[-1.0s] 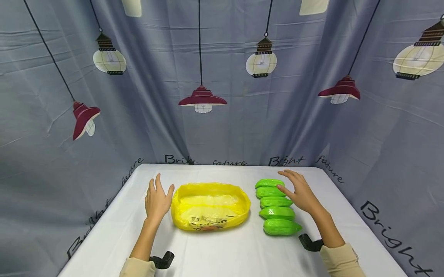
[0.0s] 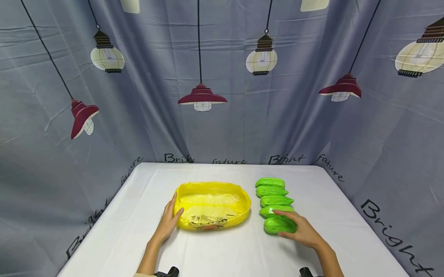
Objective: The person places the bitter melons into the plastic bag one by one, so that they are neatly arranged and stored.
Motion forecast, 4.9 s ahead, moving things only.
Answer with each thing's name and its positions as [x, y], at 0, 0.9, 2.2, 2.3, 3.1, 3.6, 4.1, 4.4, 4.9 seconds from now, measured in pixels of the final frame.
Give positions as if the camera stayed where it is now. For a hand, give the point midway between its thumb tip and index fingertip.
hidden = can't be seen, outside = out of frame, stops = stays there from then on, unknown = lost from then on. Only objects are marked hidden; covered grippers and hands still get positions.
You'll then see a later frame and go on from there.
green bitter melon: [280, 225] [279, 226] [274, 233] [272, 231] [229, 186] [204, 189] [195, 201] [190, 207] [185, 206]
right hand: [280, 224] [280, 229] [277, 232] [275, 230] [233, 186] [207, 187] [197, 199] [192, 204] [188, 205]

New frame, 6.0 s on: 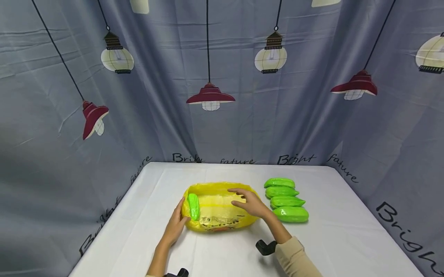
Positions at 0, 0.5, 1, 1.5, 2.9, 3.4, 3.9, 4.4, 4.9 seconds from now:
green bitter melon: [291, 215] [291, 215] [291, 215] [288, 214] [289, 223] [284, 226] [268, 204] [236, 191] [217, 192]
right hand: [234, 197] [290, 195] [295, 207] [292, 212] [291, 219] [286, 225] [274, 209] [242, 192] [219, 191]

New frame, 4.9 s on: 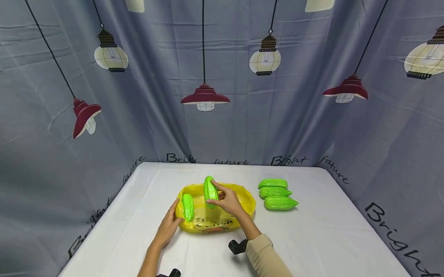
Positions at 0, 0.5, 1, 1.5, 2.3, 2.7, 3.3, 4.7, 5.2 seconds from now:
green bitter melon: [211, 192] [202, 201] [199, 206] stops
right hand: [213, 191] [203, 198] [200, 203] [201, 204] [208, 201] [220, 200] [255, 195] [280, 203] [279, 205]

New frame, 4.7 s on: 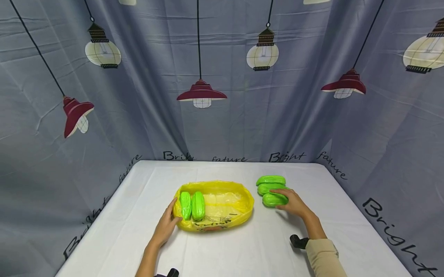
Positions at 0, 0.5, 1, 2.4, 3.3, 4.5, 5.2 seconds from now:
green bitter melon: [277, 200] [277, 201] [276, 203] [272, 209] [254, 197] [217, 197] [211, 203]
right hand: [278, 200] [278, 203] [278, 204] [275, 207] [257, 197] [219, 195] [213, 201]

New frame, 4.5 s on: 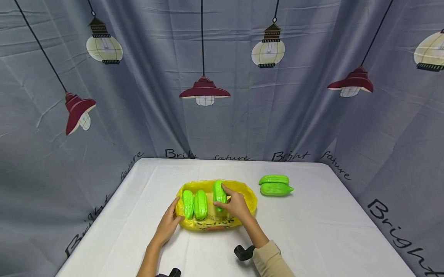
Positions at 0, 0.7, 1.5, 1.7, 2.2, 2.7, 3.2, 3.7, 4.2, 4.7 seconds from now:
green bitter melon: [220, 196] [214, 203] stops
right hand: [222, 194] [216, 200] [215, 201] [216, 201] [219, 196] [236, 183] [267, 179] [274, 187] [276, 190] [276, 193]

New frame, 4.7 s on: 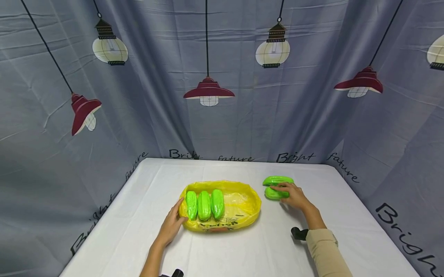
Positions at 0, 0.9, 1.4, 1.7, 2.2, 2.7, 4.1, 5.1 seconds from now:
green bitter melon: [278, 194] [280, 204] [279, 208] [276, 206] [263, 197] [243, 193] [231, 206] [231, 205]
right hand: [281, 194] [282, 201] [282, 203] [280, 201] [268, 193] [247, 190] [232, 201] [237, 196]

